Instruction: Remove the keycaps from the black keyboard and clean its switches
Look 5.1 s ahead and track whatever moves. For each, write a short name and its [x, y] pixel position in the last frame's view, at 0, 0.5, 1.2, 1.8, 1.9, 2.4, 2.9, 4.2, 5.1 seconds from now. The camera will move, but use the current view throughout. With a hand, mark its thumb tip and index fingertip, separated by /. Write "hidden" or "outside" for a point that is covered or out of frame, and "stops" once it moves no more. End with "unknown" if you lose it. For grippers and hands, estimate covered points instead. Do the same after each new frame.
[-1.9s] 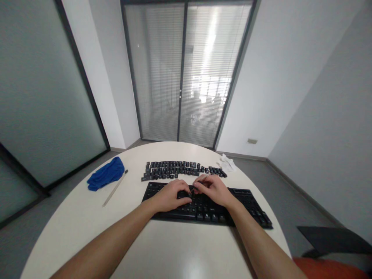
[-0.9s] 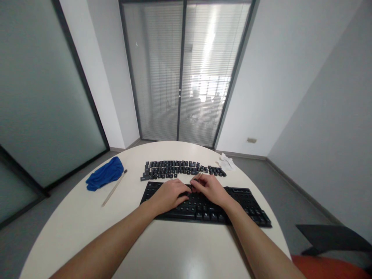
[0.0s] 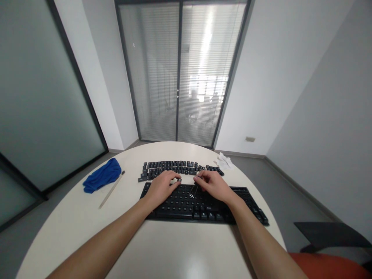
small black keycap: hidden hidden hidden hidden hidden hidden [191, 198] [189, 194] [185, 187]
left hand: [179, 182]/[181, 180] [177, 179]/[178, 177] [179, 177]/[180, 176] [179, 176]/[178, 175] [184, 181]/[183, 179] [187, 204]/[193, 192] [184, 204]/[192, 195] [185, 203]/[188, 196] [184, 188]/[187, 185]
right hand: [195, 178]/[197, 184] [196, 186]/[200, 191] [197, 186]/[201, 190] [197, 185]/[201, 189] [197, 183]/[201, 189] [191, 196]/[198, 199] [192, 189]/[195, 193] [190, 185]/[191, 189] [192, 182]/[195, 188]

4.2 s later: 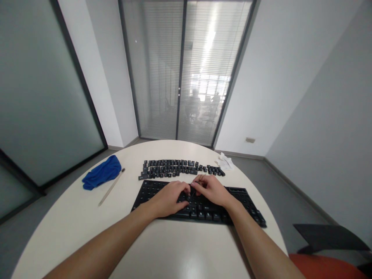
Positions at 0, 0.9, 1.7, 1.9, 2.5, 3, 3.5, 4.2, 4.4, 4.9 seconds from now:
black keyboard: [199, 203] [199, 203] [199, 203] [199, 203] [198, 203] [186, 204] [181, 203] stops
wire keycap puller: [196, 185] [197, 185] [199, 186] [199, 186] [202, 184] [194, 189] [193, 186] [189, 190] stops
small black keycap: [190, 194] [186, 186] [183, 174] stops
left hand: [186, 203]/[189, 195] [185, 188]/[188, 185] [184, 175]/[185, 175] [184, 175]/[184, 174] [187, 192]/[187, 184] [177, 194]/[176, 186] [172, 193]/[177, 188] [172, 193]/[177, 190] stops
right hand: [191, 184]/[192, 189] [194, 182]/[196, 187] [195, 183]/[198, 189] [195, 183]/[198, 189] [198, 178]/[204, 187] [190, 182]/[195, 191] [190, 181]/[192, 191] [184, 190]/[187, 196] stops

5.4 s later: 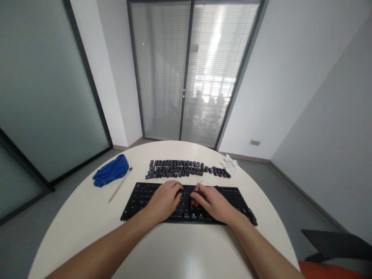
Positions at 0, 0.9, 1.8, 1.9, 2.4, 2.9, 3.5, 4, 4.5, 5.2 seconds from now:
wire keycap puller: [196, 191] [198, 188] [198, 188] [196, 189] [198, 189] [201, 186] [208, 185] [209, 184] [210, 187] [208, 193]
small black keycap: hidden [194, 205] [194, 205] [192, 206] [193, 204] [191, 199] [195, 176] [194, 176] stops
left hand: [181, 193]/[184, 191] [182, 196]/[186, 198] [189, 209]/[194, 195] [189, 209]/[194, 194] [190, 208]/[194, 205] [189, 200]/[193, 197] [195, 179]/[196, 177] [194, 177]/[194, 176] [196, 187]/[198, 183] [197, 202]/[201, 198]
right hand: [191, 194]/[194, 200] [194, 189]/[195, 195] [193, 191]/[193, 195] [192, 191]/[193, 195] [194, 188]/[197, 196] [199, 182]/[202, 190] [206, 179]/[209, 189] [207, 179]/[212, 189] [207, 185]/[206, 190] [204, 196]/[208, 199]

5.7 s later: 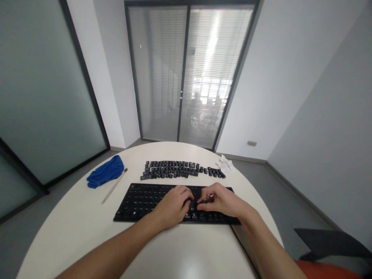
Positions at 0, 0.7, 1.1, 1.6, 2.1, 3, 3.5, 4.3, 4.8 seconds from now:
wire keycap puller: [204, 199] [205, 197] [204, 193] [204, 192] [209, 184] [214, 179] [218, 176] stops
large black keycap: [195, 204] [195, 204] [195, 204] [197, 203] [191, 201] [186, 193] [197, 178] stops
left hand: [189, 202]/[195, 202] [195, 211]/[197, 208] [195, 211]/[196, 209] [197, 210]/[198, 209] [195, 208]/[196, 205] [191, 196]/[191, 192] [195, 181]/[195, 178] [195, 179]/[196, 178] [198, 178]/[198, 181]
right hand: [198, 209]/[202, 207] [202, 207]/[199, 203] [200, 203]/[199, 202] [200, 203]/[199, 201] [203, 194]/[202, 192] [206, 187]/[210, 182] [210, 183]/[214, 179] stops

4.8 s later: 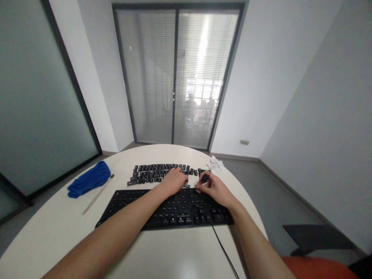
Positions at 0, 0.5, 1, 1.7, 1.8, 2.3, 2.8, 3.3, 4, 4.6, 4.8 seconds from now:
black keyboard: [167, 208] [167, 208] [167, 208] [167, 208] [164, 209] [151, 209] [148, 210] stops
wire keycap puller: [204, 179] [204, 179] [206, 177] [204, 186] [202, 188] [186, 195] [182, 198] [184, 196] [184, 191] stops
left hand: [186, 181]/[186, 184] [186, 185]/[186, 184] [186, 182]/[184, 181] [191, 205]/[191, 193] [187, 206]/[187, 193] [172, 205]/[175, 195] [171, 204]/[174, 195] [173, 229]/[182, 210] [173, 207]/[176, 202] [171, 205]/[175, 201] [172, 204]/[174, 201]
right hand: [196, 186]/[200, 181] [197, 186]/[200, 182] [200, 179]/[201, 179] [199, 182]/[201, 190] [195, 187]/[197, 194] [179, 201]/[183, 205] [174, 207]/[177, 210] [178, 205]/[181, 208] [175, 196]/[176, 197] [172, 199]/[171, 198] [174, 198]/[172, 196]

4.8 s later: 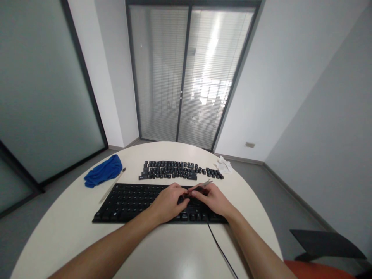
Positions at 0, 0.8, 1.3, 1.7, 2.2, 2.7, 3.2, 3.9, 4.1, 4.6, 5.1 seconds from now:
wire keycap puller: [200, 189] [201, 188] [202, 189] [202, 190] [209, 185] [204, 191] [206, 185] [212, 174] [211, 173] [218, 174] [230, 174]
small black keycap: [187, 196] [189, 191] [188, 192] [189, 193] [188, 199] [191, 196] [195, 185] [202, 177] stops
left hand: [187, 199]/[189, 197] [188, 192]/[187, 196] [185, 196]/[187, 194] [187, 198]/[189, 195] [188, 202]/[190, 198] [185, 199]/[189, 195] [187, 200]/[190, 188] [188, 215]/[196, 202] [188, 215]/[195, 203] [187, 214]/[195, 203] [193, 214]/[191, 203]
right hand: [192, 193]/[188, 192] [193, 190]/[191, 188] [194, 191]/[192, 189] [193, 192]/[190, 192] [209, 175]/[204, 182] [194, 197]/[193, 195] [198, 188]/[196, 185] [204, 179]/[205, 177] [203, 176]/[204, 175] [210, 170]/[211, 173] [231, 164]/[226, 171]

